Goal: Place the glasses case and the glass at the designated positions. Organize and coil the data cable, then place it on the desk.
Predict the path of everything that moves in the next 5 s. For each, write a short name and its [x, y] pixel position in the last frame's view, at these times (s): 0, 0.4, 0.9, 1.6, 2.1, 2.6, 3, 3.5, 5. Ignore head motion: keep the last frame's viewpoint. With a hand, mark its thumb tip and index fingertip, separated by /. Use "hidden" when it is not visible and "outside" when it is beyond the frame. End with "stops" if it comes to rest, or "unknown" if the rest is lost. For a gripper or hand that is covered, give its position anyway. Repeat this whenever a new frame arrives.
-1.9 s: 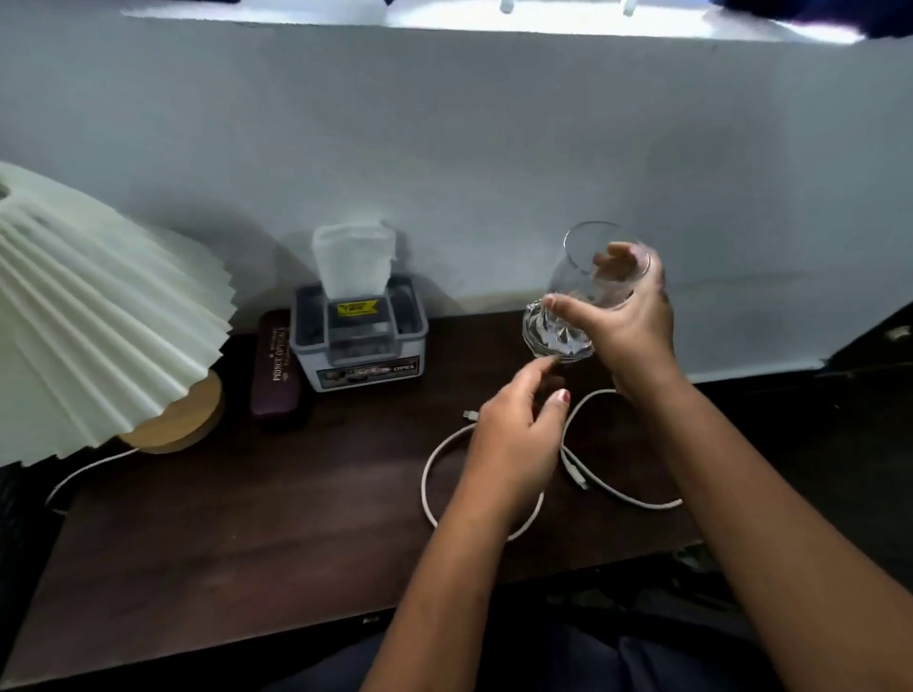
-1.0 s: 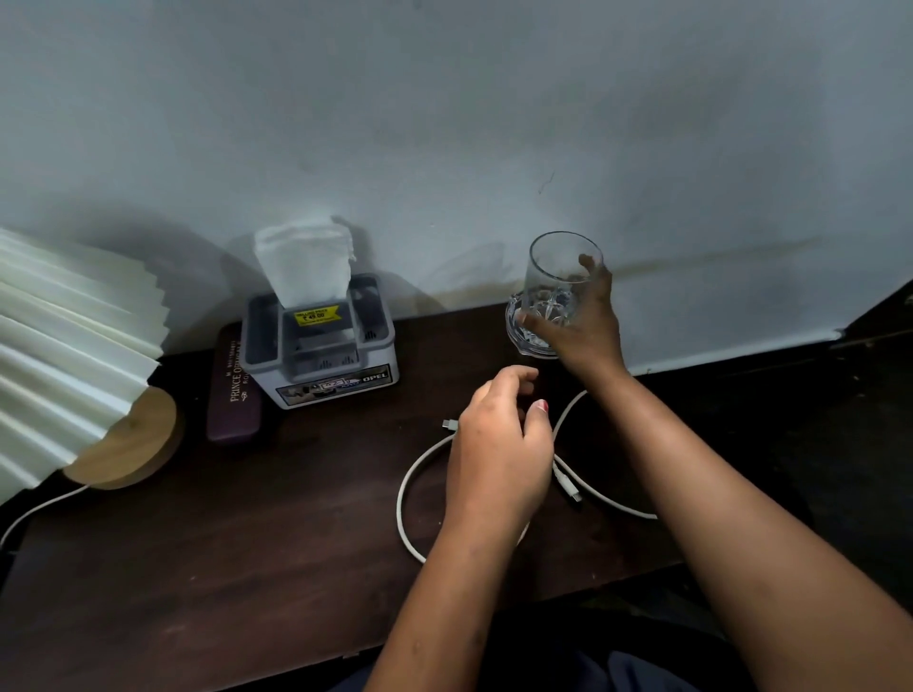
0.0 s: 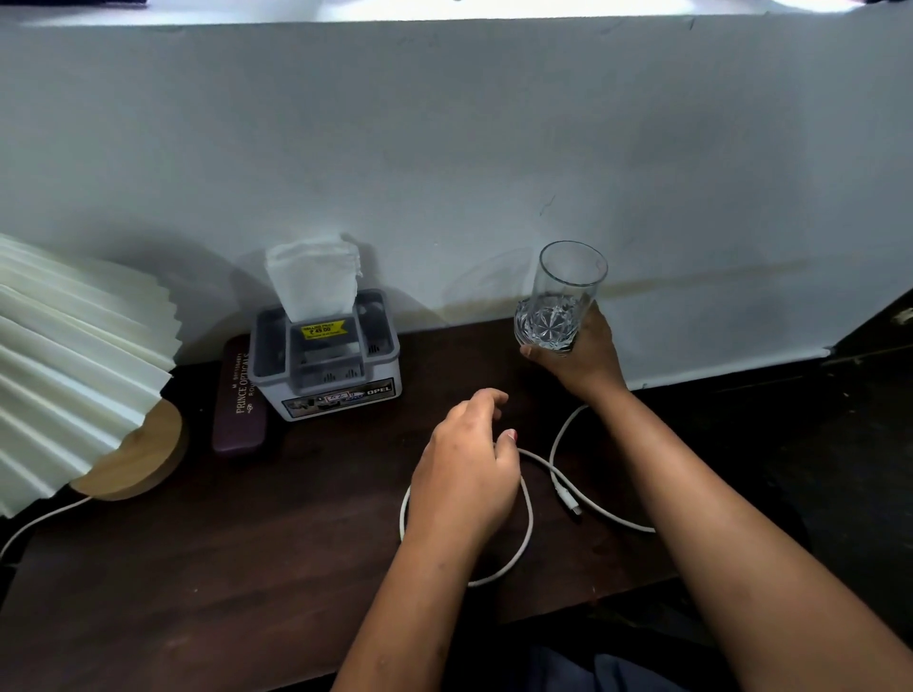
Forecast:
white data cable: [549, 465] [549, 465] [494, 480] [494, 460] [475, 467] [510, 513] [532, 555] [467, 606] hidden
left hand: [512, 420]/[510, 384] [442, 429]/[445, 402] [415, 486]/[430, 442] [442, 481]/[449, 438] [437, 405]/[442, 431] [502, 533]/[516, 459] [446, 485]/[441, 471] [394, 432]/[409, 457] outside
right hand: [514, 346]/[567, 310] [523, 391]/[550, 372] [513, 480]/[517, 460] [520, 448]/[506, 445] [497, 350]/[536, 406] [501, 447]/[542, 460] [513, 475]/[517, 468] [432, 499]/[455, 450] outside

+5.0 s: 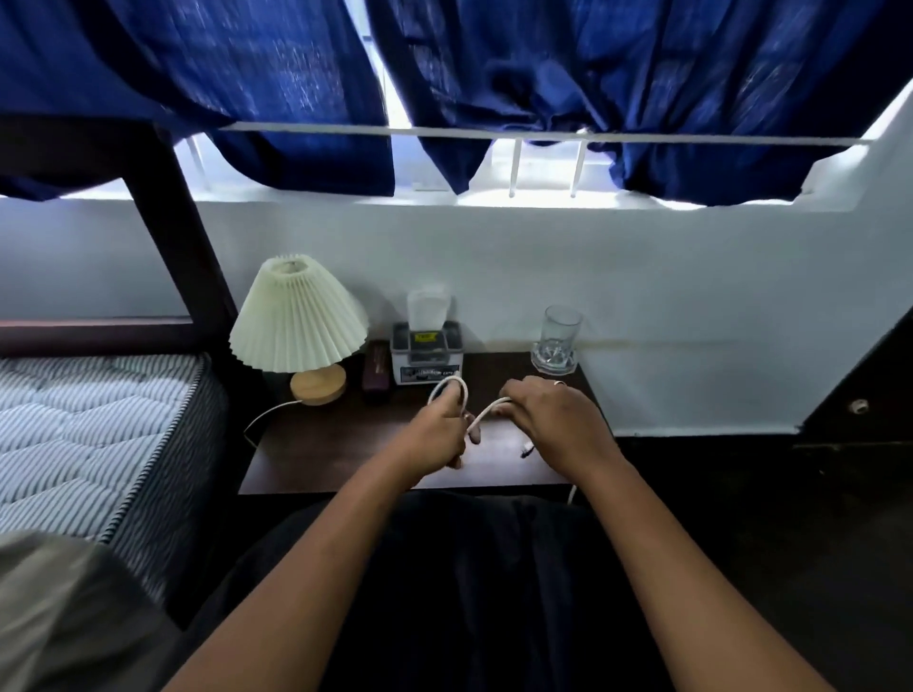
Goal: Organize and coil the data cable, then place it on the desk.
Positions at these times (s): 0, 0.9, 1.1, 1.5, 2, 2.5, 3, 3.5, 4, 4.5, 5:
white data cable: [478, 411] [419, 386] [397, 383] [430, 379] [460, 379] [388, 354] [459, 382] [456, 378] [405, 365] [444, 380] [438, 382]
left hand: [465, 418]/[480, 381] [404, 343]/[409, 330] [390, 348]/[374, 330] [449, 391]/[446, 365] [454, 352]/[488, 356] [399, 341]/[380, 315] [461, 371]/[485, 379] [445, 348]/[482, 348] [417, 354]/[408, 337] [458, 368]/[450, 346] [435, 359]/[454, 356]
right hand: [493, 401]/[506, 402] [433, 420]/[441, 422] [424, 424]/[431, 427] [450, 395]/[463, 391] [481, 361]/[482, 368] [433, 420]/[433, 420] [482, 355]/[480, 359] [475, 375]/[458, 369] [435, 404]/[431, 406] [463, 381]/[454, 376] [472, 368]/[468, 353]

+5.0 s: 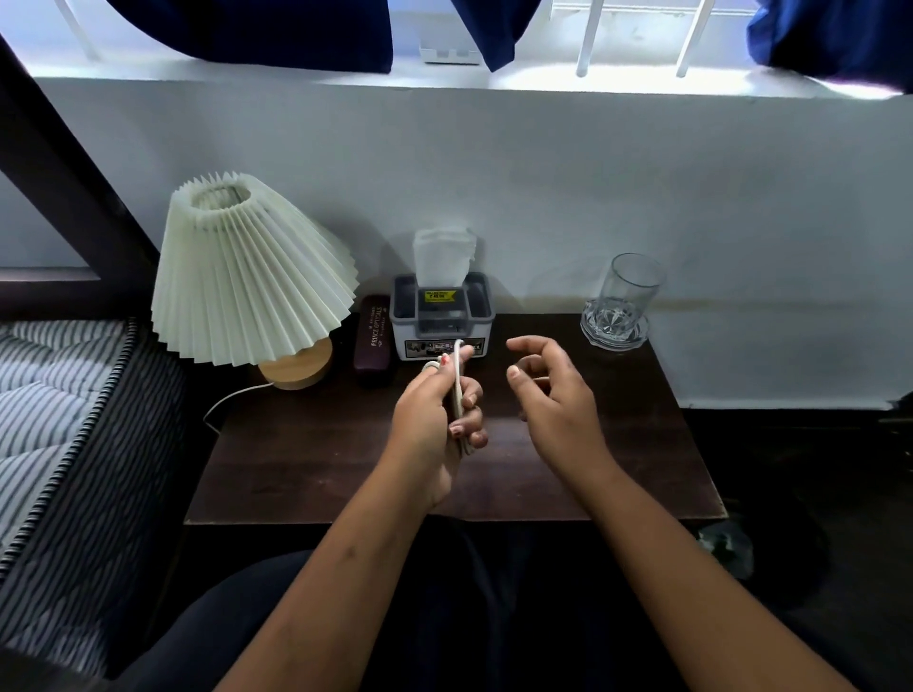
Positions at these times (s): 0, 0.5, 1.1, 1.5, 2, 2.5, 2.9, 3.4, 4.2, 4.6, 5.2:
white data cable: [458, 392] [488, 418] [496, 408] [495, 394] [479, 408] [506, 411] [508, 413] [416, 383] [494, 395] [395, 343] [488, 393]
left hand: [453, 356]/[484, 348] [477, 349]/[481, 404] [472, 347]/[488, 389] [456, 351]/[478, 374] [437, 347]/[453, 370] [494, 363]/[518, 395] [511, 374]/[524, 408] [400, 333]/[392, 299] [493, 354]/[540, 392] [395, 317]/[402, 282] [499, 370]/[521, 414]
right hand: [512, 369]/[506, 346] [497, 390]/[476, 386] [510, 369]/[511, 402] [535, 330]/[515, 347] [571, 386]/[551, 320] [539, 344]/[526, 350] [563, 334]/[553, 340] [435, 446]/[455, 448] [521, 375]/[524, 377] [442, 453]/[460, 455] [536, 353]/[544, 356]

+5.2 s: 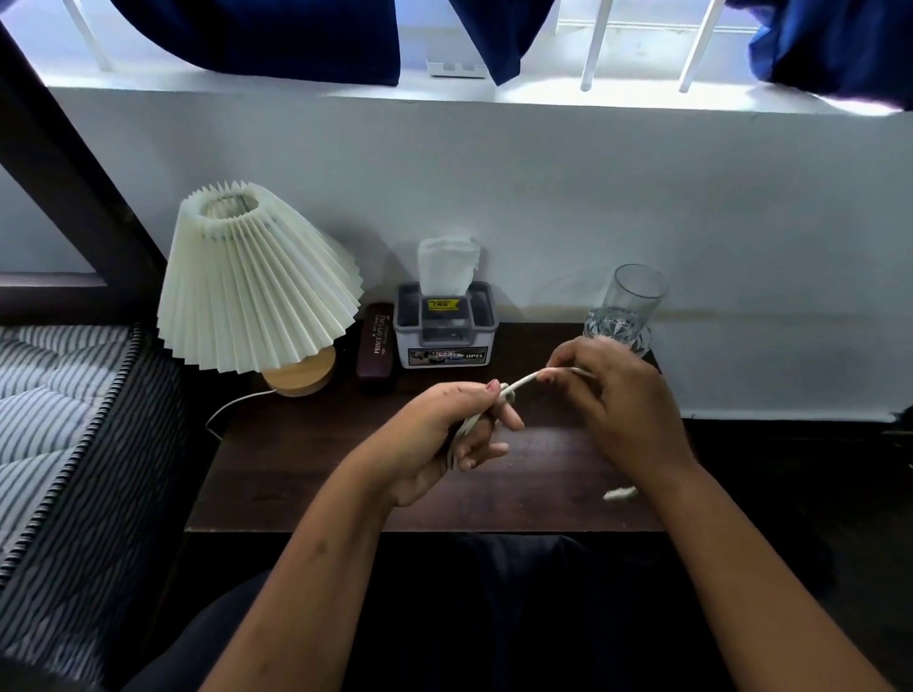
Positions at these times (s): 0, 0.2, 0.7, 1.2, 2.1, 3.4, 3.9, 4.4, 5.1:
white data cable: [492, 404] [476, 378] [407, 356] [490, 426] [474, 419] [484, 412] [499, 398] [514, 383] [546, 328]
left hand: [504, 381]/[525, 425] [461, 348]/[511, 362] [427, 347]/[447, 361] [492, 359]/[510, 438] [453, 340]/[462, 402] [472, 361]/[492, 374] [469, 387]/[487, 380] [484, 393]/[481, 367] [533, 356]/[524, 329]
right hand: [540, 364]/[548, 367] [498, 391]/[500, 395] [437, 447]/[443, 442] [502, 379]/[486, 380] [475, 396]/[475, 375] [491, 382]/[488, 368] [518, 395]/[541, 367] [534, 393]/[540, 381] [548, 358]/[551, 334]

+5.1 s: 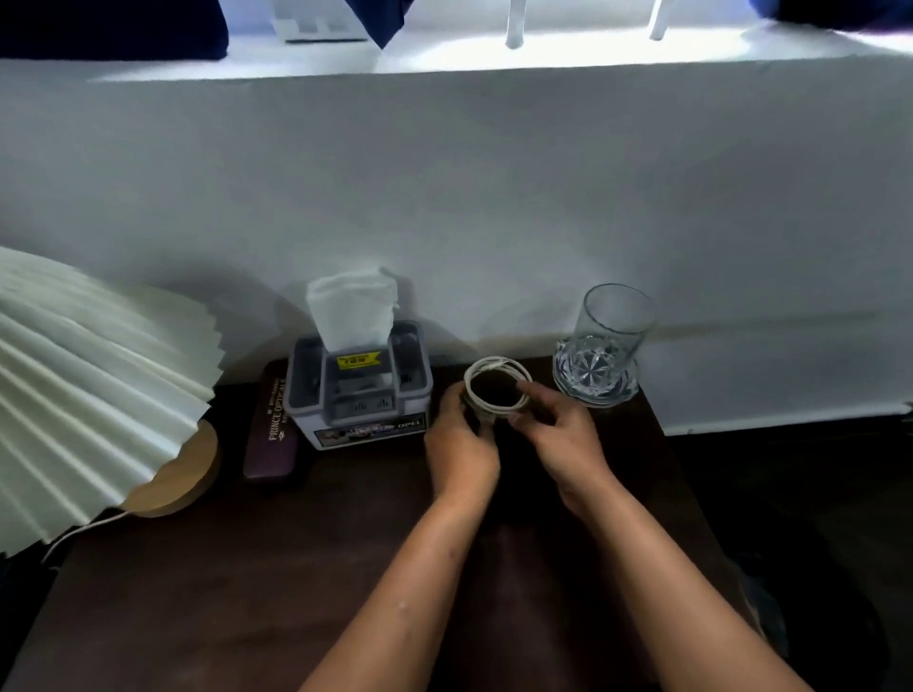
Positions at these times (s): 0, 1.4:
left hand: [487, 418]/[473, 380] [331, 414]/[274, 390]
right hand: [507, 419]/[510, 383] [430, 466]/[437, 363]

